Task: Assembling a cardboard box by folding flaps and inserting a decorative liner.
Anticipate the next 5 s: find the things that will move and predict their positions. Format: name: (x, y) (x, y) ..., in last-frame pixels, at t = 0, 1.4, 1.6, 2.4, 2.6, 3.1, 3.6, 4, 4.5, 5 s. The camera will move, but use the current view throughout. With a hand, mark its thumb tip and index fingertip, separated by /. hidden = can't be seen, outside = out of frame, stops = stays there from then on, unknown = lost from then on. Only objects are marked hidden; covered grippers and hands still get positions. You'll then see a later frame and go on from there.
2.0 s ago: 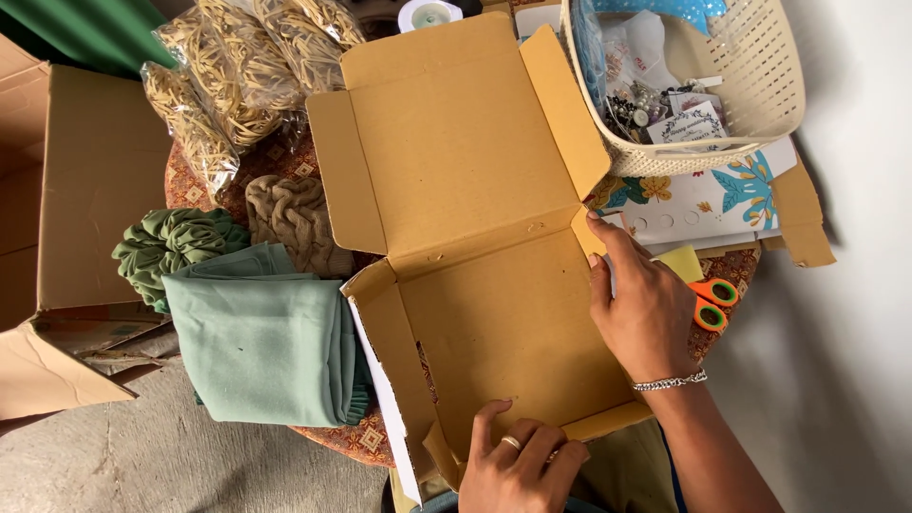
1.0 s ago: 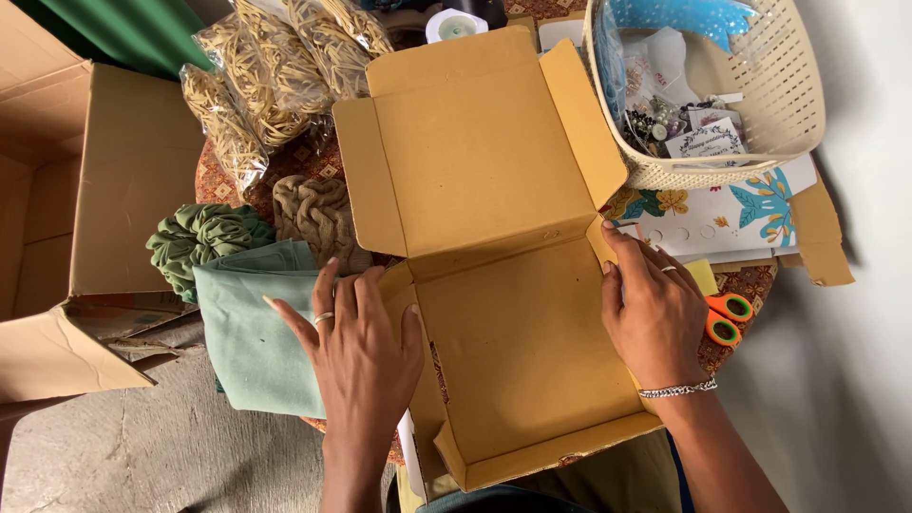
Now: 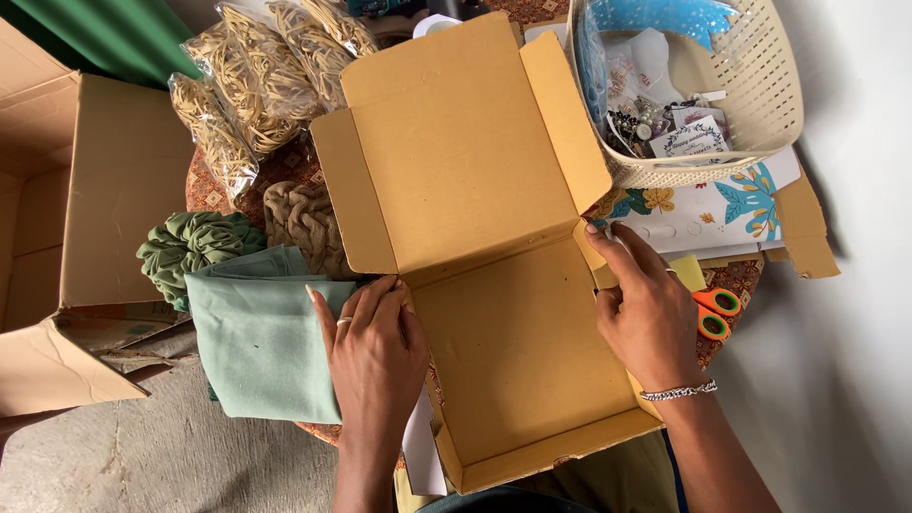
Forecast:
left hand: (406, 309)/(409, 294) (413, 312)/(384, 269) (423, 309)/(399, 274) (425, 310)/(379, 259) (419, 318)/(388, 257) (412, 330)/(406, 253) (411, 333)/(417, 257) (420, 329)/(418, 258) (461, 363)/(422, 293) (647, 438)/(668, 417)
right hand: (622, 295)/(593, 230) (632, 284)/(594, 238) (632, 284)/(593, 238) (630, 282)/(590, 239) (627, 282)/(589, 238) (621, 281)/(590, 234) (602, 275)/(588, 238) (602, 264)/(588, 235) stops

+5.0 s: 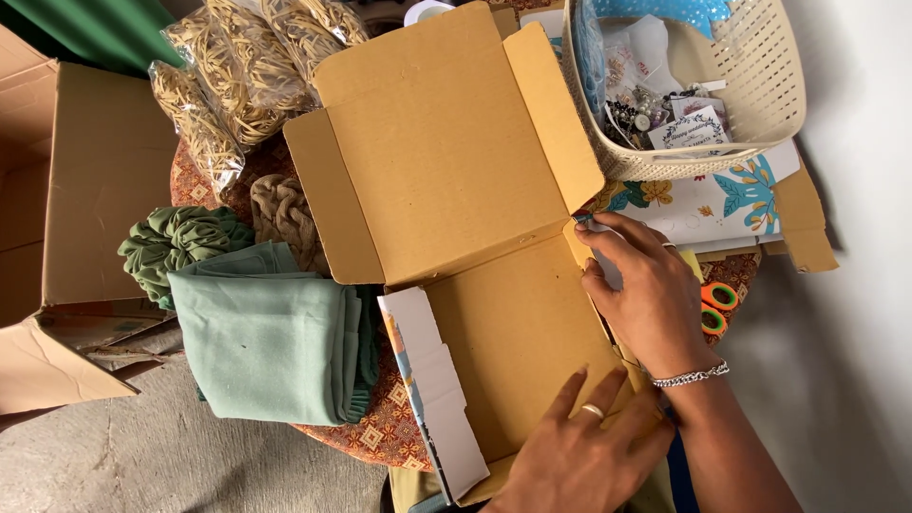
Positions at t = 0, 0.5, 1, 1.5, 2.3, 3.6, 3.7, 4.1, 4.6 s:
left hand: (644, 438)/(666, 417) (631, 419)/(658, 404) (625, 419)/(657, 398) (623, 419)/(652, 399) (625, 425)/(650, 406) (626, 419)/(642, 398) (630, 429)/(633, 391) (630, 440)/(644, 388) (562, 342)/(561, 312)
right hand: (599, 263)/(581, 229) (598, 264)/(582, 231) (612, 259)/(587, 228) (601, 268)/(580, 236) (587, 271)/(575, 236) (585, 265)/(565, 227) (585, 265)/(566, 227) stops

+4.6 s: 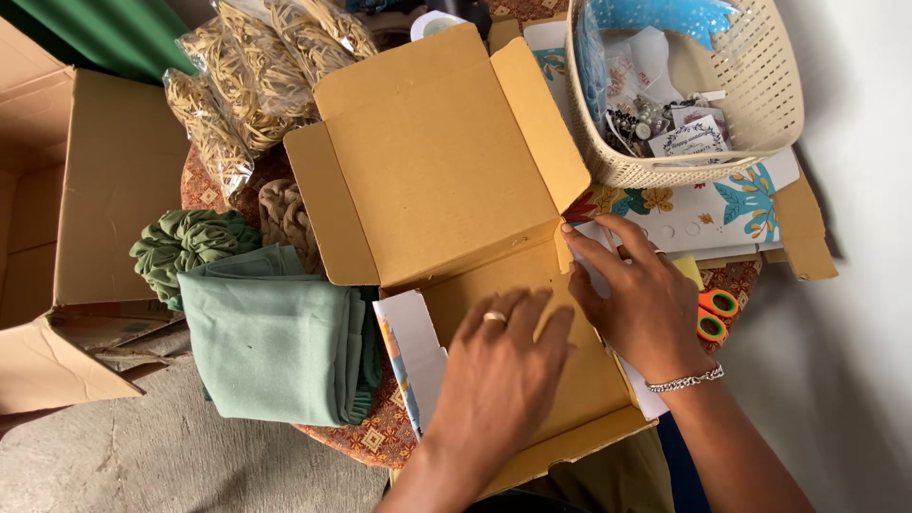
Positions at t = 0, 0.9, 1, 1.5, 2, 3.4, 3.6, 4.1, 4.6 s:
brown cardboard mailer box: (472, 259) (466, 259) (464, 257) (471, 260) (472, 262) (475, 256) (479, 255) (488, 259) (494, 260)
left hand: (562, 343)/(561, 313) (570, 205)/(572, 224) (561, 206)/(570, 220) (522, 237)/(531, 193) (393, 341)/(374, 369) (413, 369)/(384, 299) (411, 371)/(380, 296) (412, 374)/(400, 309) (417, 364)/(406, 290)
right hand: (579, 265)/(566, 231) (586, 266)/(584, 248) (586, 273)/(583, 253) (568, 281)/(567, 252) (574, 281)/(554, 251) (582, 294)/(592, 231) (584, 290)/(581, 220) (590, 294)/(590, 238) (593, 289)/(590, 242)

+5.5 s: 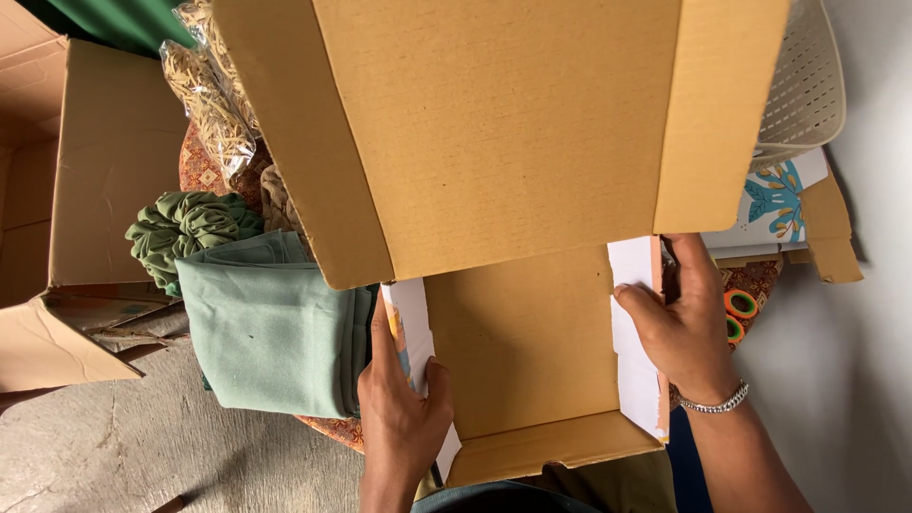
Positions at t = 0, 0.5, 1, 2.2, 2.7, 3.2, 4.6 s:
brown cardboard mailer box: (520, 242) (527, 241) (532, 241) (510, 224) (494, 228) stops
left hand: (427, 370)/(391, 286) (418, 333)/(405, 375) (422, 358)/(396, 319) (449, 338)/(391, 277) (516, 359)/(468, 291) (660, 410)/(614, 319) (609, 455)/(615, 399)
right hand: (626, 286)/(630, 237) (640, 292)/(655, 253) (643, 289)/(654, 245) (614, 268)/(629, 211) (599, 260)/(607, 218) (609, 260)/(611, 219) (596, 238)/(592, 221)

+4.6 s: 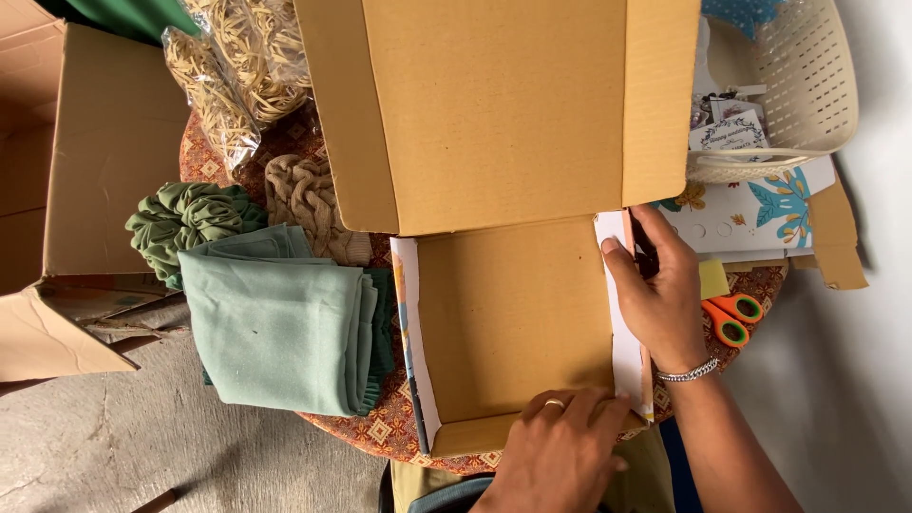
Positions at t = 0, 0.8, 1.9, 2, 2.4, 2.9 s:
brown cardboard mailer box: (509, 221) (502, 226) (503, 244) (503, 245) (506, 252) (502, 257)
left hand: (617, 458)/(624, 402) (593, 421)/(605, 419) (415, 287)/(332, 234) (426, 291)/(336, 240) (455, 298)/(374, 229) (438, 299)/(344, 235)
right hand: (610, 240)/(606, 223) (605, 243)/(600, 203) (603, 247)/(602, 215) (604, 246)/(603, 215) (601, 254)/(604, 233) (595, 265)/(610, 221)

